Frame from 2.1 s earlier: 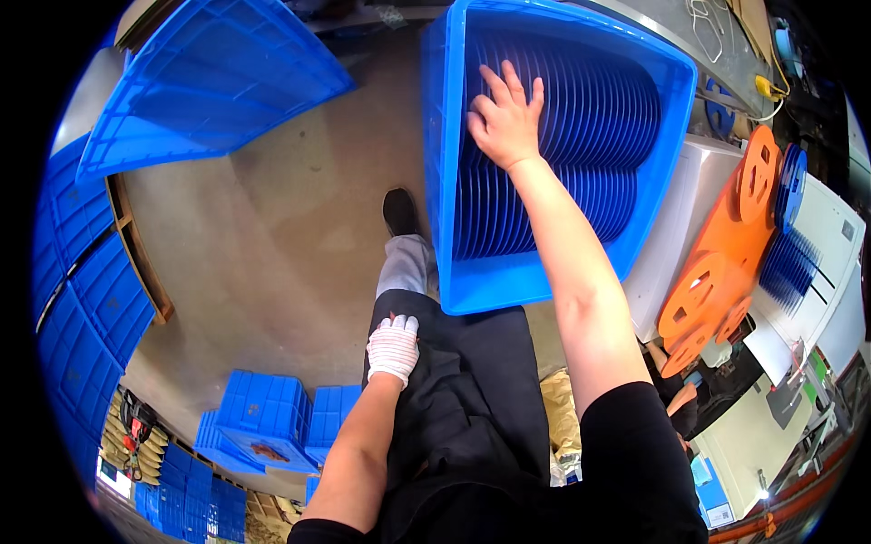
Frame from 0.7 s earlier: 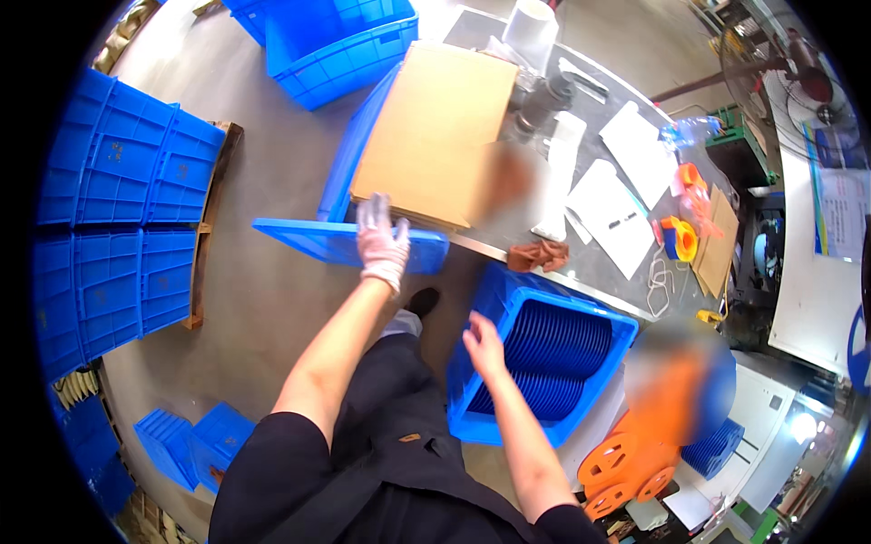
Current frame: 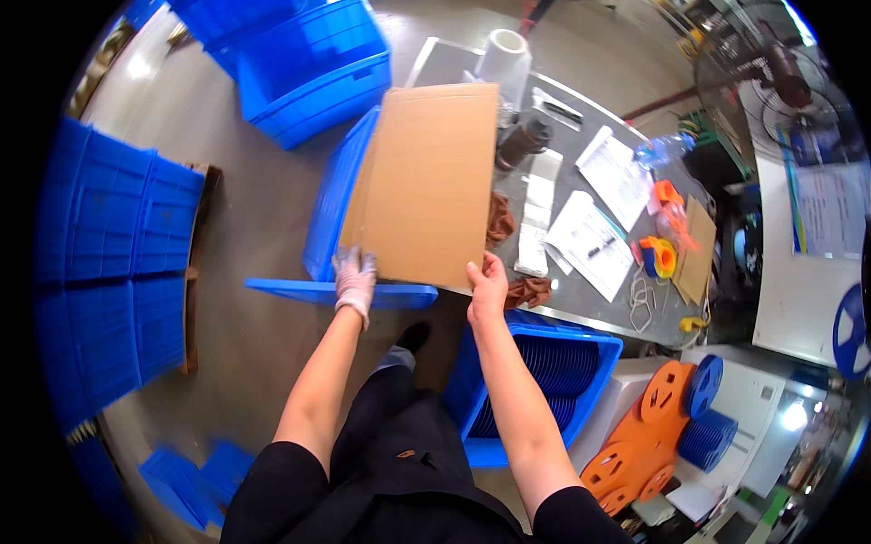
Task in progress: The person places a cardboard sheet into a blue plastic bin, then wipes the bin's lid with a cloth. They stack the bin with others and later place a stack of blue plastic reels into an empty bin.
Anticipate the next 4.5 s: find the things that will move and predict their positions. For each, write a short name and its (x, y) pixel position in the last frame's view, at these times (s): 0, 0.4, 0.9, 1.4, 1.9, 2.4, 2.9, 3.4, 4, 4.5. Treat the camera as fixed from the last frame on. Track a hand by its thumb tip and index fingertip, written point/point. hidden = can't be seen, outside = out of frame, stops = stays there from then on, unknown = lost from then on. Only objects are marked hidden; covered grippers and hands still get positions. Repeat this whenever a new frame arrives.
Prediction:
blue plastic bin filled with reels: (533, 388) (533, 388) (533, 388) (533, 388) (533, 388) (533, 388) (533, 388) (522, 375) (513, 396) (508, 417)
brown cardboard sheet: (429, 188) (525, 331) (571, 503) (533, 496) (529, 469) (522, 454) (516, 442) (505, 463) stops
brown cardboard sheet: hidden hidden hidden (567, 409) (602, 365) (584, 333) (575, 316) (554, 317) hidden hidden
left hand: (372, 257)/(356, 248) (434, 293)/(451, 290) (577, 486)/(569, 483) (572, 413)/(576, 401) (585, 373)/(595, 364) (570, 343)/(580, 332) (567, 323)/(574, 314) (530, 311)/(542, 298) (552, 365)/(553, 356) (491, 351)/(506, 337)
right hand: (468, 263)/(476, 252) (510, 412)/(513, 402) (512, 509)/(518, 499) (503, 504)/(506, 501) (490, 476)/(496, 477) (513, 452)/(513, 454) (507, 437)/(507, 445) (496, 455)/(508, 466) (474, 471)/(473, 477) (487, 483)/(499, 484)

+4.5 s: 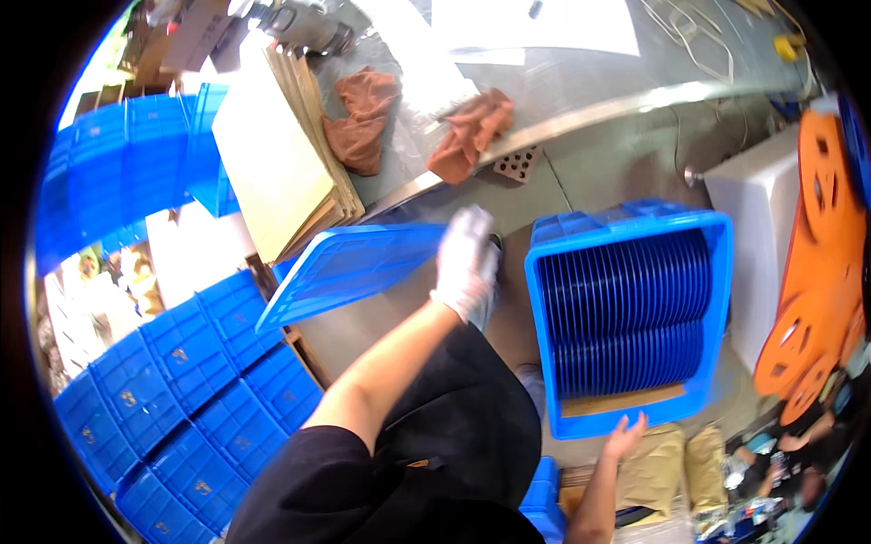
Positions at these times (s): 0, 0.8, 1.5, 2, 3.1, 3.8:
left hand: (488, 248)/(489, 218) (448, 103)/(436, 81) stops
right hand: (625, 417)/(643, 413) (451, 60)/(427, 40) (435, 58)/(428, 31) (429, 53)/(423, 44) (427, 55)/(422, 48) (429, 53)/(422, 51)

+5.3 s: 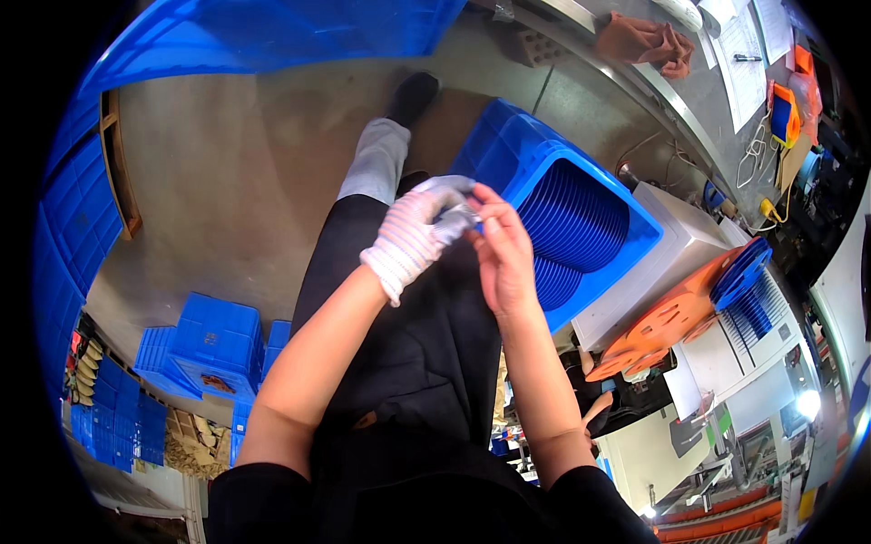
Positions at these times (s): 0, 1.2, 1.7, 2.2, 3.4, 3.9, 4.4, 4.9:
blue plastic bin filled with reels: (558, 218) (558, 218) (432, 260) (441, 249) (430, 249) (430, 249) (446, 255) (447, 253)
white printed label sticker: (470, 215) (309, 220) (461, 215) (504, 239) (504, 235) (493, 221) (520, 231) (523, 233)
small white sticker scrap: hidden (521, 228) (521, 228) (521, 228) (510, 222) (567, 217) (585, 231) (590, 224)
left hand: (467, 220)/(465, 202) (301, 216)/(304, 212) (460, 211)/(456, 204) (490, 247)/(497, 233) (489, 245)/(495, 231) (487, 227)/(484, 219) (518, 225)/(513, 224) (518, 232)/(510, 223)
right hand: (490, 220)/(480, 208) (384, 334)/(408, 320) (574, 245)/(571, 244) (566, 237)/(575, 228) (523, 239)/(532, 237) (554, 233)/(582, 230) (555, 239)/(576, 227) (553, 241)/(571, 226)

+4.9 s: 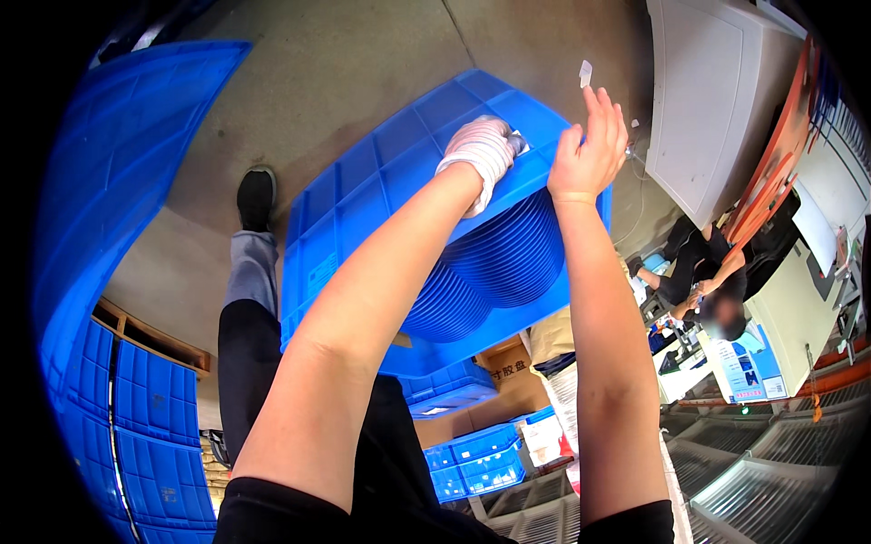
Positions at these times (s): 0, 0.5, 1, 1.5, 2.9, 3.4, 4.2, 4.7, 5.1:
blue plastic bin filled with reels: (449, 224) (448, 226) (448, 226) (437, 230) (454, 264) (454, 264) (445, 244) (438, 231) (446, 270)
blue plastic bin lid: (120, 170) (120, 170) (120, 170) (120, 170) (220, 260) (459, 314) (459, 248) (464, 258) (478, 291)
small white sticker scrap: (585, 73) (581, 75) (575, 77) (573, 111) hidden hidden (317, 33) stops
left hand: (519, 143)/(504, 135) (517, 148)/(502, 141) (510, 141)/(473, 125) (313, 187)/(297, 168) (193, 417)/(159, 395) (311, 395)/(279, 350) (308, 294)/(304, 266) (197, 175)/(162, 115) unknown
right hand: (575, 127)/(586, 90) (576, 128)/(585, 92) (576, 128)/(579, 95) (578, 116)/(591, 103) (236, 372)/(247, 320) (481, 431)/(483, 405) (382, 343)/(364, 339) (407, 341)/(434, 344) (295, 345)/(335, 312)

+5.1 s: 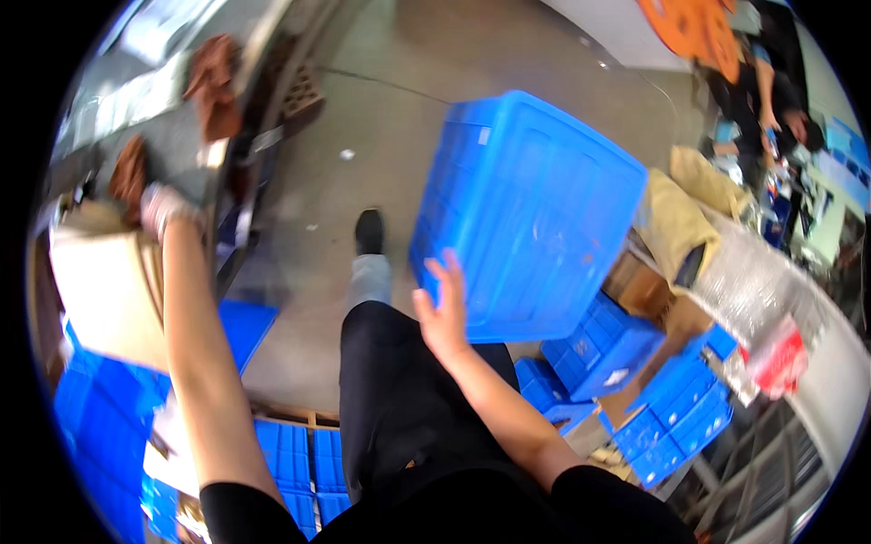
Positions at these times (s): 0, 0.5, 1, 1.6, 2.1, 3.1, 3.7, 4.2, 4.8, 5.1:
blue plastic bin filled with reels: (517, 218) (517, 218) (517, 218) (517, 218) (517, 218) (517, 218) (517, 218) (493, 220) (478, 204) (482, 214)
blue plastic bin lid: (544, 220) (544, 220) (544, 220) (544, 220) (544, 220) (544, 220) (544, 220) (514, 235) (491, 213) (492, 224)
brown wiping cloth: (131, 174) (541, 219) (462, 314) (572, 227) (567, 312) (269, 204) (166, 156) hidden hidden hidden
left hand: (186, 185)/(177, 184) (447, 330)/(448, 305) (439, 348)/(439, 330) (467, 359)/(466, 344) (413, 368)/(414, 354) (366, 360)/(370, 346) (356, 354)/(360, 343) (459, 181)/(460, 155) (552, 78)/(534, 63) (558, 69)/(529, 72)
right hand: (419, 292)/(432, 264) (523, 210)/(518, 195) (460, 324)/(459, 305) (579, 250)/(581, 238) (569, 327)/(575, 309) (261, 268)/(259, 234) (474, 294)/(492, 276) (484, 324)/(467, 326) (500, 320)/(485, 322) (519, 327)/(504, 325)

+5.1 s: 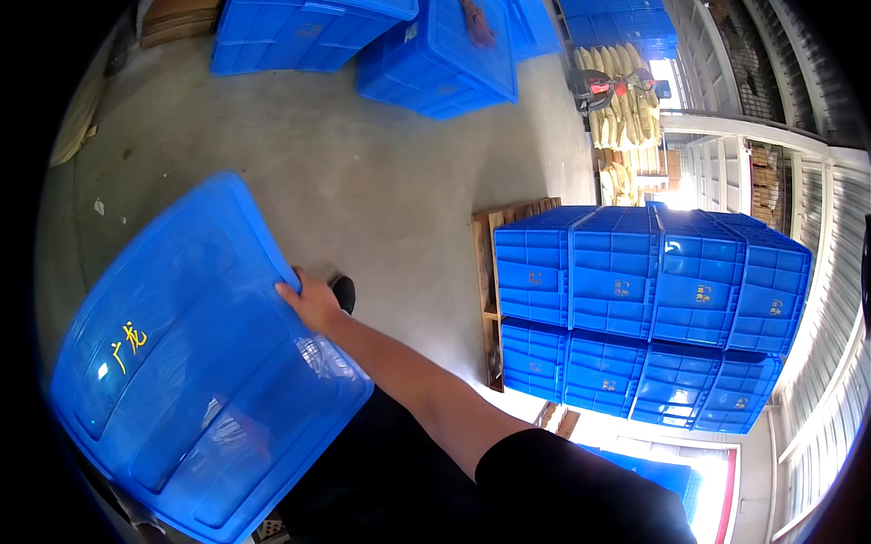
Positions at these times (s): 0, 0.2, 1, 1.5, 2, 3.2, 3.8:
blue plastic bin filled with reels: (204, 360) (221, 331) (315, 191) (315, 194) (297, 239) (327, 184) (407, 211)
blue plastic bin lid: (204, 360) (223, 325) (324, 177) (326, 175) (298, 227) (335, 173) (451, 205)
reddish-brown rag: (478, 23) (478, 23) (478, 23) (478, 23) (489, 21) outside outside
left hand: (110, 479)/(122, 466) (123, 463)/(138, 450) (148, 287)/(154, 313) (153, 286)/(161, 321) (151, 284)/(146, 317) (170, 278)/(184, 265) (328, 450)/(293, 406)
right hand: (280, 284)/(291, 273) (299, 216)/(310, 209) (425, 118)/(431, 118) (427, 120)/(430, 121) (483, 37)/(489, 37) (431, 107)/(407, 121) (528, 157)/(505, 171)

